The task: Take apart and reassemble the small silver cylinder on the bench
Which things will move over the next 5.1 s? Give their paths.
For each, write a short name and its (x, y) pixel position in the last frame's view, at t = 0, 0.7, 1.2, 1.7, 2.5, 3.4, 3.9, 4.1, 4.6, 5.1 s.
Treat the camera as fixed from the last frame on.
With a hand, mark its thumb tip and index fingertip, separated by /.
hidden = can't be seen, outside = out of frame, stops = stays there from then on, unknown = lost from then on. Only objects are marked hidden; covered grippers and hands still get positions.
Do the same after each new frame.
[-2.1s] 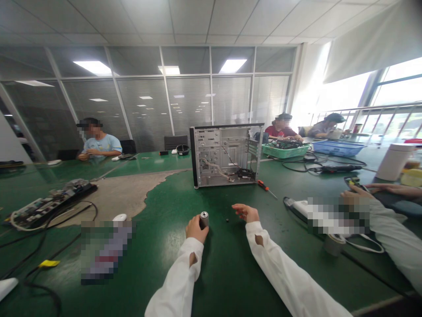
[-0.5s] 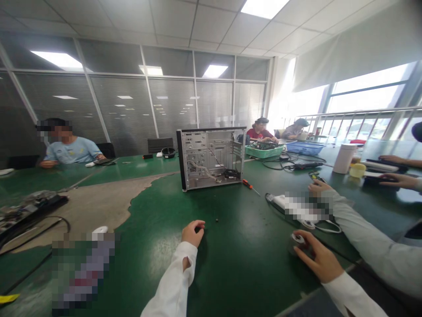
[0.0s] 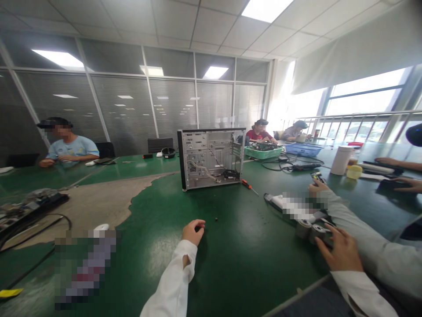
small silver cylinder: (304, 239) (317, 235) stops
small silver cylinder: (303, 229) (303, 229) (303, 229) (303, 229) (303, 229) (301, 227) (242, 232) (228, 229) (197, 222) (199, 222)
left hand: (201, 230)/(206, 224) (202, 229)/(206, 224) (202, 230)/(206, 224) (201, 230)/(206, 224) (202, 230)/(206, 224) (202, 231)/(205, 225) (202, 231)/(205, 225) (200, 229)/(204, 222) (195, 217)/(197, 215) (197, 231)/(200, 217)

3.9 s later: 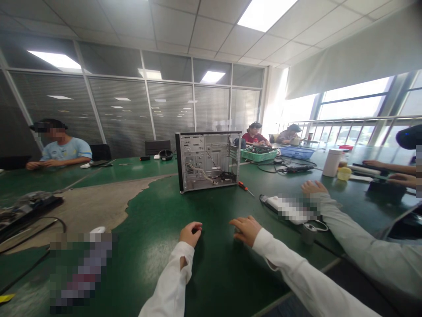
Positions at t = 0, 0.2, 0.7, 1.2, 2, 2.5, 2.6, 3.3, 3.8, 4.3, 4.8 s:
small silver cylinder: (238, 232) (225, 229) (195, 223) (196, 223) (197, 225) (199, 224) stops
left hand: (199, 232)/(202, 226) (197, 230)/(201, 223) (193, 218)/(194, 216) (194, 232)/(197, 218) (201, 229)/(196, 220) (199, 224)/(197, 220) (199, 223)/(197, 220) (196, 222)/(199, 221) stops
right hand: (236, 235)/(230, 225) (209, 239)/(203, 224) (194, 232)/(193, 213) (201, 231)/(195, 220) (204, 241)/(197, 215) (201, 240)/(198, 214) (200, 240)/(198, 214) (200, 235)/(197, 214) (201, 237)/(198, 214) (201, 238)/(199, 215) (201, 234)/(201, 217)

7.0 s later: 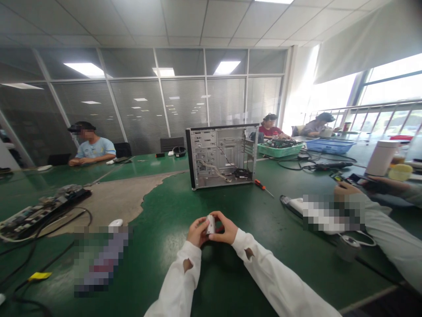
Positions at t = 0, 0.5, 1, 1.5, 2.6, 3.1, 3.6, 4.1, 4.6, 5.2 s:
small silver cylinder: (210, 225) (207, 224) (208, 225) (210, 224) (210, 224) (207, 218) (205, 220) (203, 220) (211, 228) (212, 229)
left hand: (209, 220)/(207, 218) (204, 218)/(210, 216) (205, 218)/(213, 225) (206, 219)/(215, 229) (216, 227)/(210, 221) (213, 225)/(208, 217) (211, 223)/(207, 214) (210, 224)/(204, 217) (217, 237)/(215, 225) (216, 238)/(216, 227)
right hand: (211, 238)/(210, 217) (210, 240)/(210, 217) (211, 230)/(210, 223) (214, 225)/(211, 224) (216, 239)/(212, 218) (217, 235)/(210, 211) (225, 226)/(218, 208) (223, 224)/(217, 212) (217, 225)/(213, 223) (214, 228)/(213, 226)

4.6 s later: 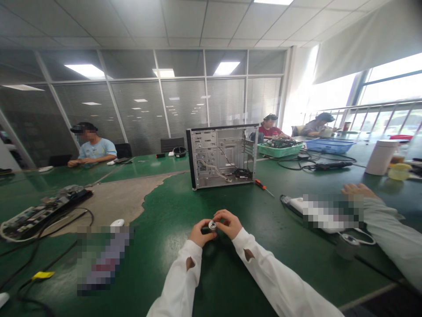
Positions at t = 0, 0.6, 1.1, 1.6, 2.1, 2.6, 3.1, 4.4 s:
small silver cylinder: (212, 227) (212, 228) (212, 228) (207, 227) (204, 225) (206, 226) (331, 238) (331, 238)
left hand: (218, 236)/(216, 224) (217, 237)/(216, 226) (216, 238)/(216, 224) (210, 234)/(211, 222) (207, 232)/(207, 220) (201, 233)/(205, 219) stops
right hand: (218, 224)/(214, 222) (215, 227)/(214, 225) (216, 224)/(214, 224) (222, 224)/(222, 225) (225, 224)/(224, 220) (239, 205)/(240, 206) (239, 207)/(240, 205) unknown

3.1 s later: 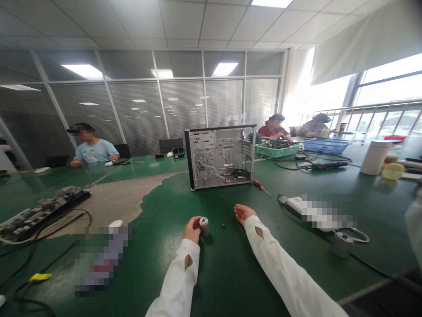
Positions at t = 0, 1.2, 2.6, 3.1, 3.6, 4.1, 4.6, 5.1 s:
left hand: (199, 232)/(202, 220) (199, 231)/(201, 222) (206, 233)/(209, 225) stops

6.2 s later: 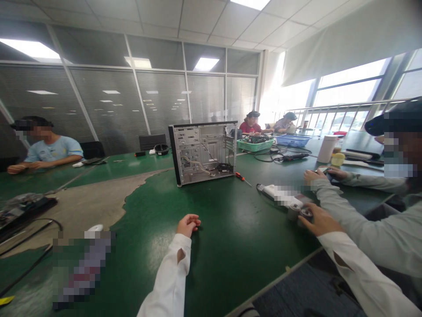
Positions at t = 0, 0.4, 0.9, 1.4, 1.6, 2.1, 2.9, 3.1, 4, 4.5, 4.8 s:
small silver cylinder: (305, 217) (301, 220) (219, 217) (201, 214) (202, 215) (199, 216) (198, 217) (199, 218) (200, 214) stops
right hand: (302, 215)/(304, 205) (297, 222)/(301, 212) (219, 222)/(217, 206) (201, 224)/(199, 199) (205, 224)/(200, 201) (205, 225)/(197, 207) (202, 232)/(198, 210) (201, 231)/(198, 211) (202, 213)/(201, 216) (203, 209)/(201, 219) (204, 207)/(200, 221)

